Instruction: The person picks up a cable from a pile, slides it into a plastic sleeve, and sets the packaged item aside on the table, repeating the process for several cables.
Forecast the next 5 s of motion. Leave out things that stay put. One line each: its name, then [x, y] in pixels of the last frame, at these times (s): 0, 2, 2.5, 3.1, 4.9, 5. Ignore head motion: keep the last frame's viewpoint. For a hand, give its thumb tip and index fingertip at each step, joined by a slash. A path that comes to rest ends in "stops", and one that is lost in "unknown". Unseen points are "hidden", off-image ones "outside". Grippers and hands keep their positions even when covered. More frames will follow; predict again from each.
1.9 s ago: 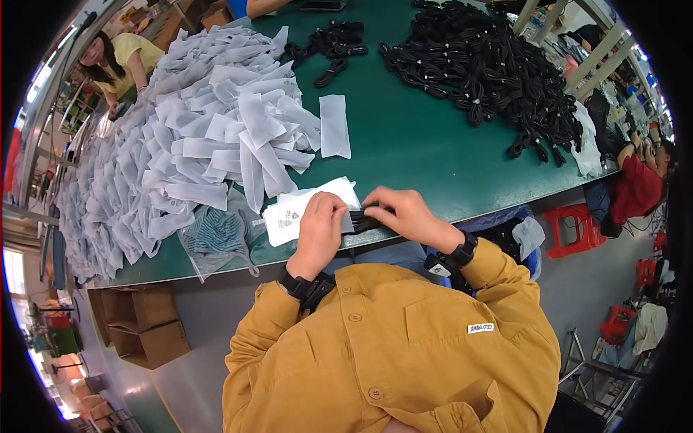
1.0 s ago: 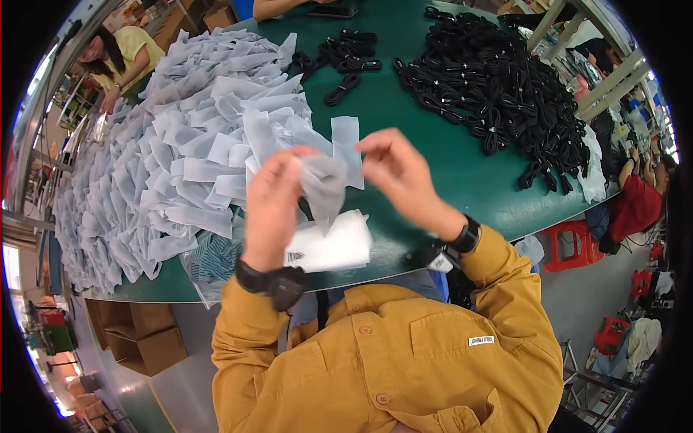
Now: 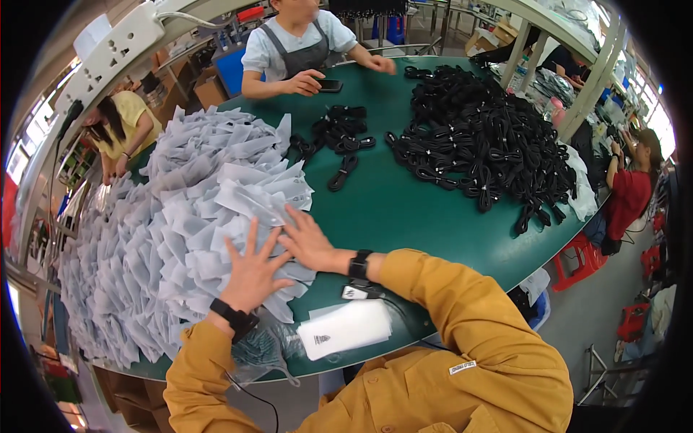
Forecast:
coiled black cable: hidden [329, 138] [373, 139] [403, 282] hidden hidden
translucent plastic sleeve: hidden hidden hidden [342, 324] [305, 257] [298, 249]
coiled black cable: [343, 172] [343, 172] [343, 172] [343, 172] [383, 247] [384, 246]
left hand: [289, 286]/[293, 252] [273, 288]/[272, 250] [259, 283]/[269, 251] [259, 352]/[253, 341] [284, 255]/[284, 246] [284, 255]/[281, 245]
right hand: [280, 242]/[276, 214] [340, 159]/[331, 141] [373, 150]/[372, 147] [409, 287]/[402, 269] [397, 260]/[388, 248] [398, 255]/[388, 244]

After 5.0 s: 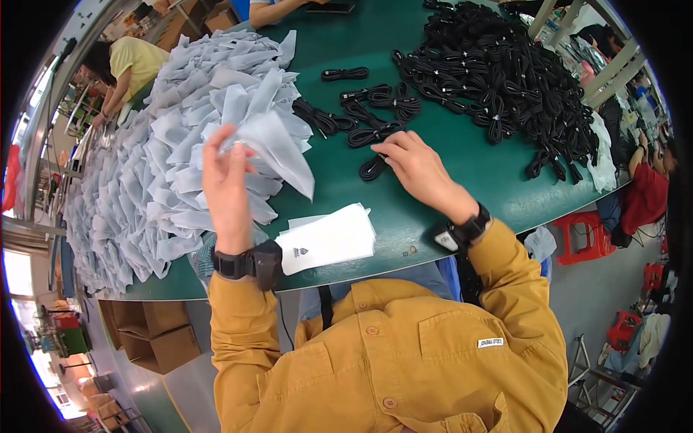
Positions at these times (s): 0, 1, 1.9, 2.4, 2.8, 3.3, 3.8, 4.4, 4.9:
coiled black cable: [379, 163] [385, 224] [362, 215] hidden hidden hidden hidden hidden hidden
translucent plastic sleeve: [326, 238] [317, 239] [340, 221] [255, 154] [244, 163] [250, 166] [217, 128] [230, 154] [230, 154]
coiled black cable: [375, 134] [375, 134] [375, 134] [374, 152] [381, 158] [395, 195] [400, 188] [393, 191] [386, 216]
left hand: [258, 155]/[257, 145] [351, 231]/[348, 232] [343, 208]/[341, 208] [232, 151]/[232, 146] [226, 157]/[217, 148] [222, 162]/[216, 158] [184, 100]/[182, 96] [347, 239]/[344, 233] [352, 235]/[347, 233]
right hand: [388, 169]/[377, 155] [396, 223]/[394, 215] [370, 219]/[365, 207] [379, 153]/[376, 138] [392, 170]/[393, 159] [406, 202]/[403, 193] [408, 198]/[405, 185] [403, 200]/[394, 179] [396, 226]/[387, 204]

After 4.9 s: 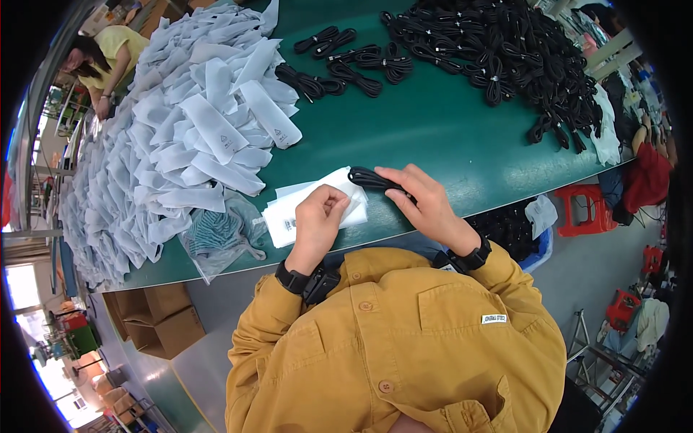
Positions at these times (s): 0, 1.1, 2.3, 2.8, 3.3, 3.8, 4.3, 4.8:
coiled black cable: [379, 182] [330, 178] hidden hidden hidden hidden hidden hidden
translucent plastic sleeve: [311, 209] [322, 189] [243, 94] [243, 94] [243, 94] hidden hidden hidden
coiled black cable: [296, 81] [296, 81] [385, 178] [381, 205] [342, 177] hidden hidden hidden
translucent plastic sleeve: hidden hidden [310, 211] [325, 211] [334, 190] [237, 102] [257, 96] [257, 96]
coiled black cable: [324, 86] [324, 86] [324, 86] [324, 86] [324, 86] [321, 83] [363, 114] [379, 194]
left hand: [345, 203]/[340, 201] [310, 157]/[312, 156] [339, 198]/[337, 198] [344, 198]/[344, 197] [323, 167]/[324, 169] [260, 138]/[251, 127] [352, 203]/[347, 200] [341, 196]/[339, 195]
right hand: [391, 192]/[381, 169] [343, 178]/[329, 165] [403, 185]/[408, 174] [392, 204]/[390, 192] [361, 184]/[349, 169] [332, 96]/[328, 80] [378, 124]/[374, 114] [400, 184]/[393, 178]

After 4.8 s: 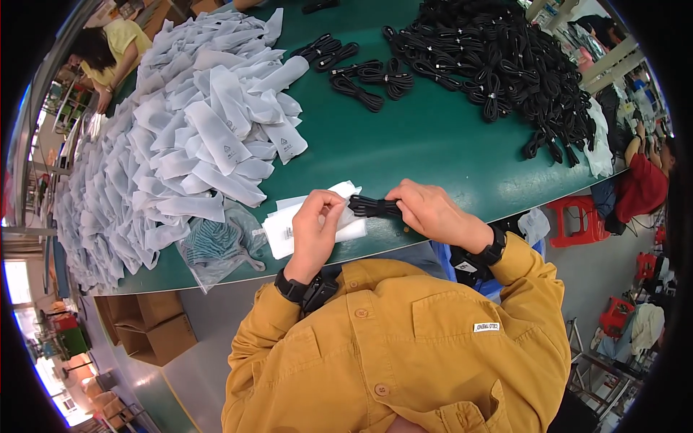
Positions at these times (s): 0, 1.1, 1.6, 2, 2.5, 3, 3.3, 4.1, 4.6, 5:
translucent plastic sleeve: [310, 221] [237, 106] [234, 111] stops
coiled black cable: [357, 92] [356, 88] [358, 154] [363, 153] [382, 213] [368, 190] [350, 186] hidden hidden hidden
translucent plastic sleeve: hidden [317, 221] [311, 220] [310, 221] [314, 223] [336, 213] [334, 215] [248, 110] [288, 92] [288, 92]
coiled black cable: hidden hidden [386, 78] [386, 78] [386, 78] [386, 78] [386, 78] [385, 75] [376, 132] [389, 195]
left hand: [341, 209]/[339, 208] [218, 128]/[217, 116] [350, 216]/[348, 213] [341, 209]/[339, 209] [346, 209]/[344, 207] [342, 200]/[340, 198] [330, 180]/[334, 181] [214, 146]/[214, 133] [349, 211]/[345, 208] [338, 212]/[334, 210]
right hand: [399, 198]/[393, 192] [367, 112]/[360, 95] [378, 147]/[371, 134] [388, 165]/[380, 150] [402, 214]/[388, 203] [380, 196]/[371, 180] [356, 187]/[351, 178] [389, 81]/[389, 68] [396, 130]/[396, 123] [406, 199]/[407, 187]

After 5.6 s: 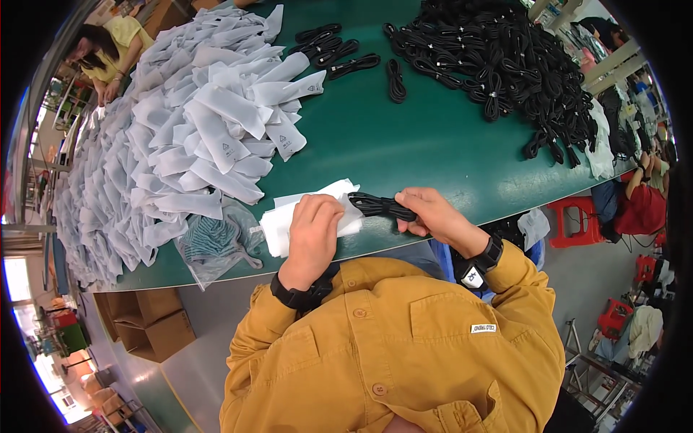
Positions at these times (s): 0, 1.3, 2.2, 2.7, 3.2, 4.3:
translucent plastic sleeve: [319, 216] [335, 214] [244, 100] [263, 94] [257, 85] hidden
left hand: [336, 213]/[336, 209] [342, 202]/[340, 202] [221, 102]/[214, 84] [287, 154]/[302, 118] [267, 126]/[282, 108] [221, 245]/[221, 246]
right hand: [398, 194]/[399, 210] [381, 205]/[376, 187] [332, 91]/[329, 78] [313, 50]/[313, 29] [337, 85]/[333, 68] [433, 174]/[443, 157]

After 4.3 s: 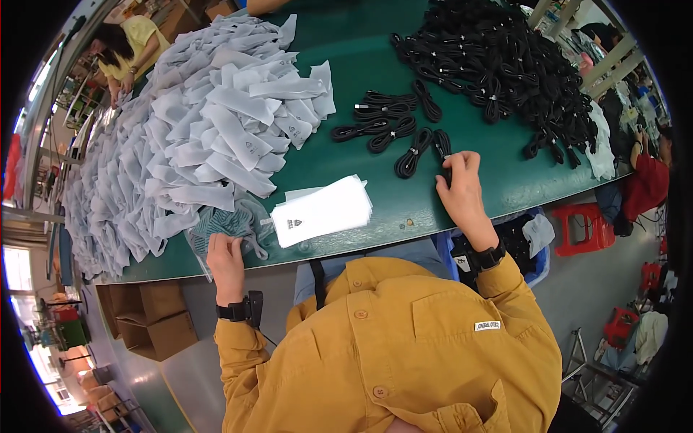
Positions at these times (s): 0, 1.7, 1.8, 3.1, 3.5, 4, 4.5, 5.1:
coiled black cable: [444, 155] [377, 205] [368, 206] hidden hidden hidden hidden hidden
translucent plastic sleeve: [321, 211] [342, 211] [342, 211] [287, 138] stops
coiled black cable: [413, 153] [413, 153] [413, 153] [378, 195] [386, 218] [383, 216] [373, 199] hidden
translucent plastic sleeve: hidden hidden hidden [314, 215] [320, 217] [331, 218] [336, 213] [259, 115]
left hand: [231, 239]/[230, 240] [345, 197]/[341, 193] [345, 197]/[342, 193] [343, 207]/[340, 205] [352, 210]/[353, 208] [343, 208]/[341, 204] [347, 199]/[344, 199] [245, 134]/[239, 123]
right hand: [437, 175]/[446, 158] [379, 215]/[373, 203] [378, 214]/[373, 204] [394, 210]/[387, 189] [390, 208]/[386, 208] [393, 200]/[386, 211] [375, 217]/[366, 200] [402, 138]/[392, 125]

